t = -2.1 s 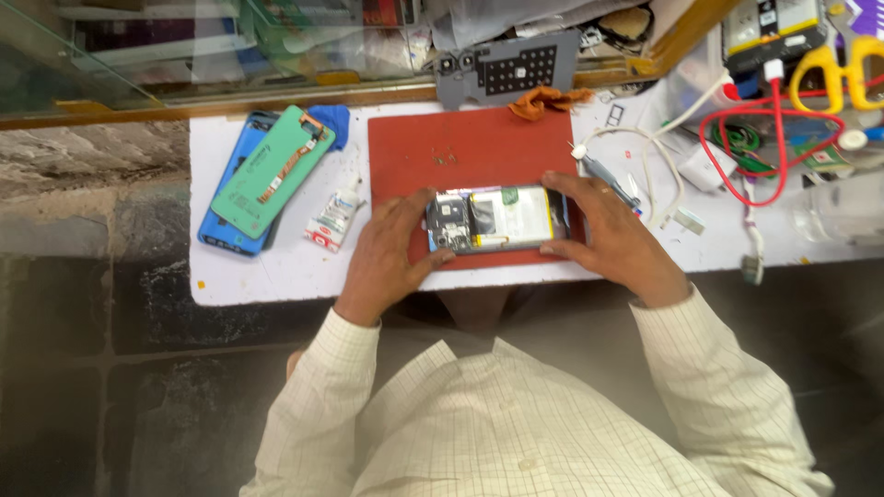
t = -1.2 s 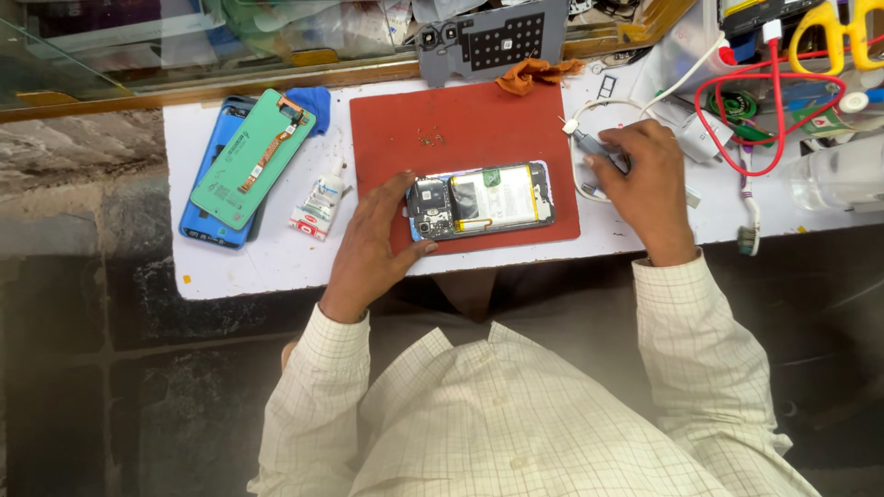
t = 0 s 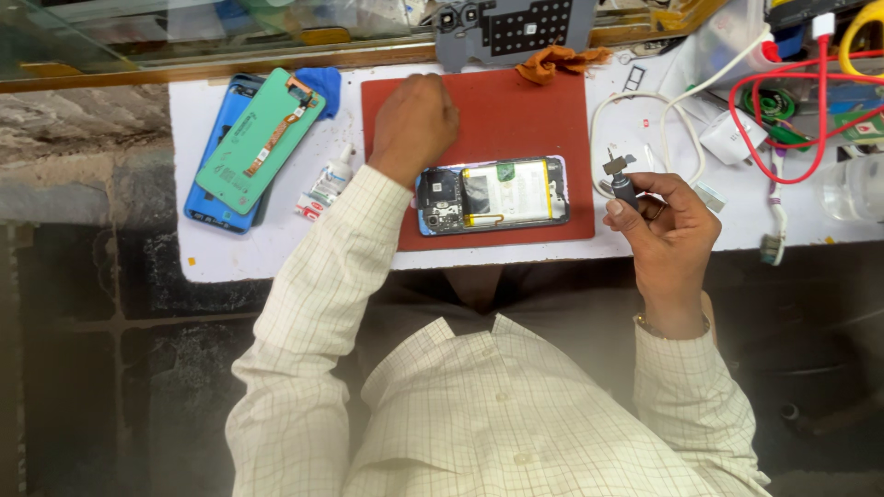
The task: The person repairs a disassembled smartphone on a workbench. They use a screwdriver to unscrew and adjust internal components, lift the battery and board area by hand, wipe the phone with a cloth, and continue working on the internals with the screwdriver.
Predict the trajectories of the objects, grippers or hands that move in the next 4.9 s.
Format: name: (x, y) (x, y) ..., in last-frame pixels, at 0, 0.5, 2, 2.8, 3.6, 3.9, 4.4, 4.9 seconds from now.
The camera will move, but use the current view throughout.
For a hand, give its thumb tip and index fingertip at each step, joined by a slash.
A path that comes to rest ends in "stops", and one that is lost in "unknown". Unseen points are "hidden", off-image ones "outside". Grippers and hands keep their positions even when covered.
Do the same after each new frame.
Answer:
grey precision screwdriver: (623, 189) (627, 222) (612, 231) (613, 228) (611, 221) (611, 223) (621, 217) (641, 217)
left hand: (452, 103)/(442, 102) (514, 193)/(494, 185) (550, 197)/(527, 159) (544, 200)/(521, 159) (543, 192)/(526, 167) (546, 193)/(532, 175) (544, 183)/(539, 175) (529, 243)/(538, 211)
right hand: (612, 204)/(628, 180) (624, 241)/(643, 213) (597, 241)/(610, 220) (601, 238)/(621, 216) (605, 235)/(631, 223) (602, 235)/(627, 231) (617, 227)/(650, 210) (636, 226)/(670, 209)

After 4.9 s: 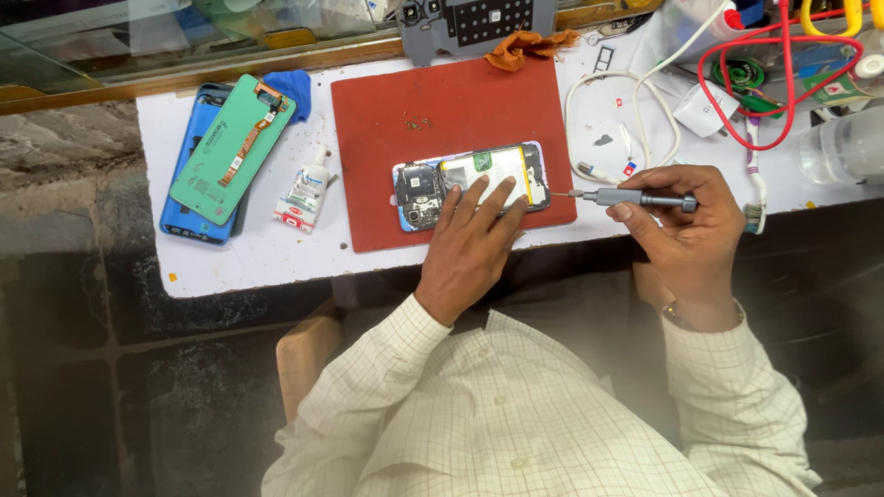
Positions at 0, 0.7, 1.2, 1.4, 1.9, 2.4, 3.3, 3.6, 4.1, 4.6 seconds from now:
grey precision screwdriver: (624, 197) (601, 201) (587, 198) (587, 198) (567, 196) (558, 192) (556, 195) (556, 192) (622, 179) (633, 186)
left hand: (517, 234)/(522, 201) (517, 236)/(523, 202) (518, 236)/(523, 203) (517, 238)/(523, 203) (516, 236)/(522, 201) (547, 217)/(512, 136) (460, 236)/(430, 154) (440, 237)/(413, 154) (403, 118)/(398, 111) (407, 99)/(398, 107)
right hand: (621, 206)/(652, 186) (596, 213)/(603, 186) (584, 213)/(588, 189) (585, 214)/(588, 189) (564, 223)/(566, 185) (531, 219)/(542, 153) (554, 217)/(532, 173) (557, 203)/(544, 174) (613, 187)/(628, 162) (622, 194)/(643, 171)

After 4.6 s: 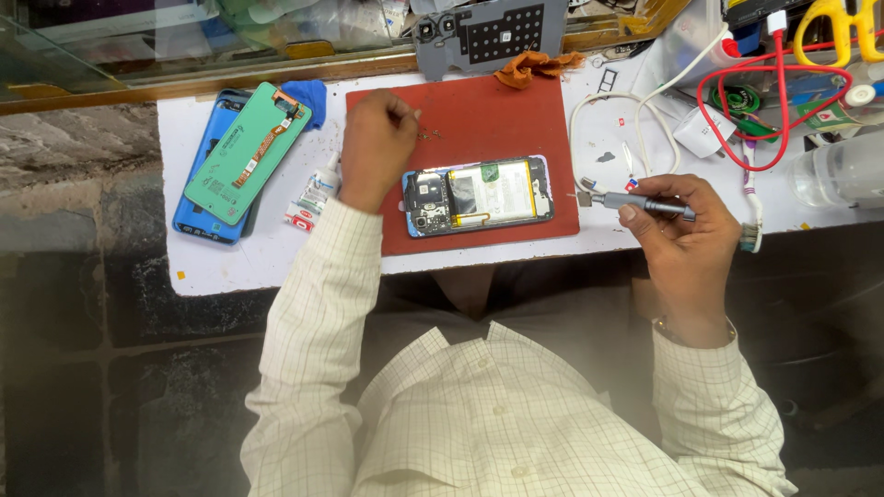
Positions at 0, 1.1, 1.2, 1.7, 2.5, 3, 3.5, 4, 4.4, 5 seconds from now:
grey precision screwdriver: (633, 203) (600, 196) (601, 197) (606, 195) (574, 167) (551, 159) (551, 158) (553, 164) (551, 164) (557, 160)
left hand: (416, 112)/(406, 119) (520, 197)/(503, 182) (521, 198)/(504, 185) (526, 210)/(517, 190) (483, 214)/(474, 201) (508, 201)/(491, 165) (530, 175)/(510, 64) (462, 119)/(423, 54) (499, 204)/(500, 177) (410, 162)/(417, 144)
right hand: (622, 210)/(643, 189) (592, 205)/(622, 173) (594, 199)/(617, 170) (604, 200)/(633, 172) (569, 179)/(570, 145) (542, 171)/(527, 135) (520, 175)/(535, 120) (546, 174)/(522, 134) (538, 184)/(542, 138) (544, 171)/(553, 143)

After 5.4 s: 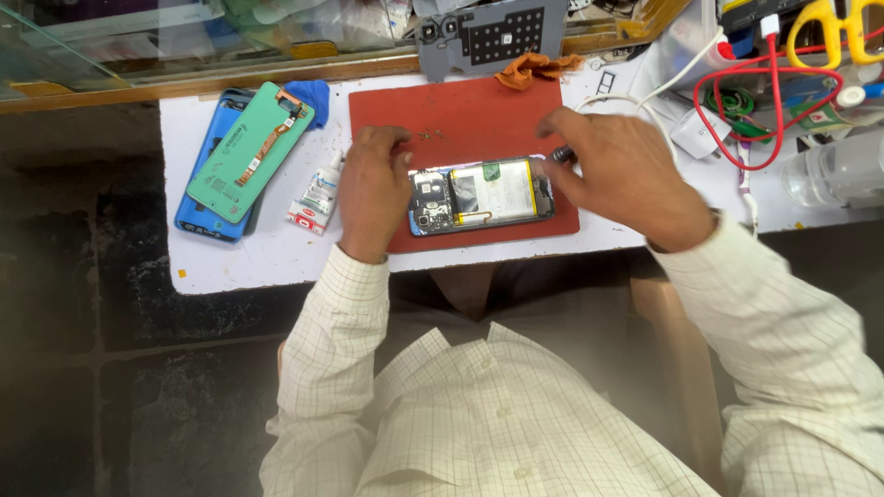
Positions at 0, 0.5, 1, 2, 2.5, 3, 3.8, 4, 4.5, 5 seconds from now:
grey precision screwdriver: (561, 156) (544, 169) (556, 159) (563, 169) (586, 150) (580, 150) (593, 153) (596, 156) (596, 159) (591, 165)
left hand: (407, 157)/(405, 138) (489, 196)/(495, 175) (512, 176)/(521, 164) (499, 181)/(511, 161) (502, 188)/(509, 163) (503, 190)/(510, 165) (530, 160)/(532, 160) (524, 156)/(535, 161) (506, 147)/(529, 150) (503, 146)/(529, 141)
right hand: (545, 168)/(554, 139) (540, 197)/(510, 149) (527, 175)/(550, 139) (563, 180)/(551, 166) (584, 158)/(583, 141) (582, 162)/(574, 142) (593, 167)/(596, 141) (593, 174)/(597, 144) (588, 176)/(608, 154) (582, 179)/(604, 170)

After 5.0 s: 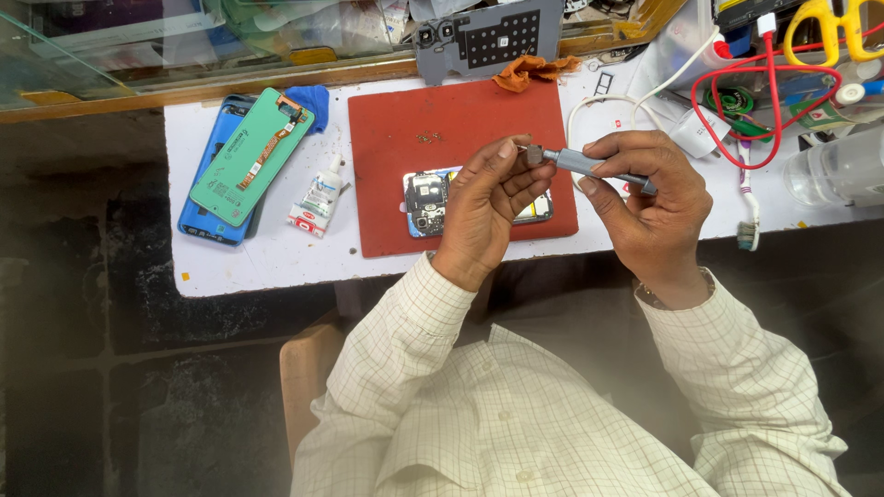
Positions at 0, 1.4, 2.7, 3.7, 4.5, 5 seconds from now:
grey precision screwdriver: (588, 166) (580, 169) (576, 173) (580, 144) stops
left hand: (502, 147)/(528, 143) (499, 152)/(508, 145) (505, 160)/(514, 145) (418, 208)/(416, 193) stops
right hand: (580, 179)/(601, 170) (579, 185)/(604, 168) (569, 190)/(594, 179) (576, 157)/(579, 133) (566, 152)/(572, 132) (576, 155)/(568, 136)

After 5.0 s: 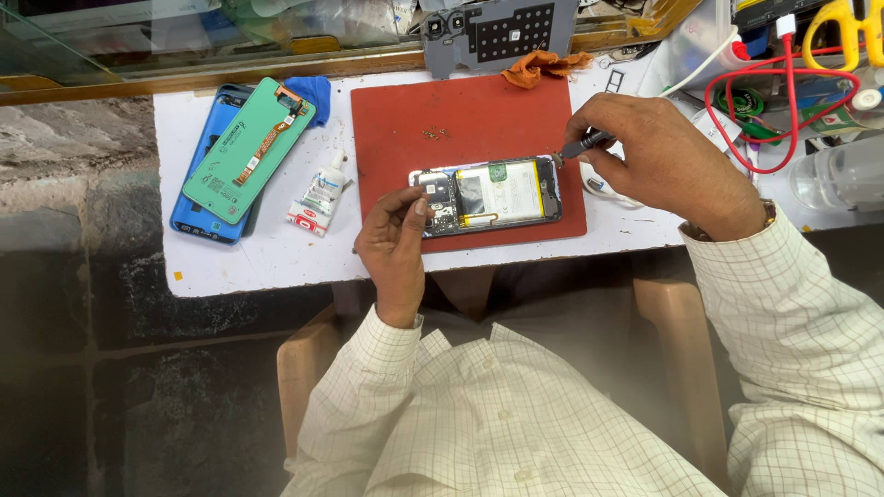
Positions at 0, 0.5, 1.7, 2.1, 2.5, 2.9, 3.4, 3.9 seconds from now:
grey precision screwdriver: (583, 144) (583, 144) (567, 136) (573, 130) (567, 139) (567, 139) (622, 163) (634, 179)
left hand: (422, 203)/(419, 189) (422, 204)/(420, 191) (531, 188)/(481, 115) (538, 121)/(474, 10) (447, 106)/(430, 64) (435, 137)/(424, 128) (444, 122)/(433, 120) (428, 115)/(420, 113)
right hand: (584, 154)/(577, 135) (585, 155)/(577, 135) (532, 159)/(548, 79) (546, 142)/(552, 81) (570, 147)/(546, 110) (546, 141)/(559, 121) (609, 163)/(626, 142) (633, 178)/(659, 164)

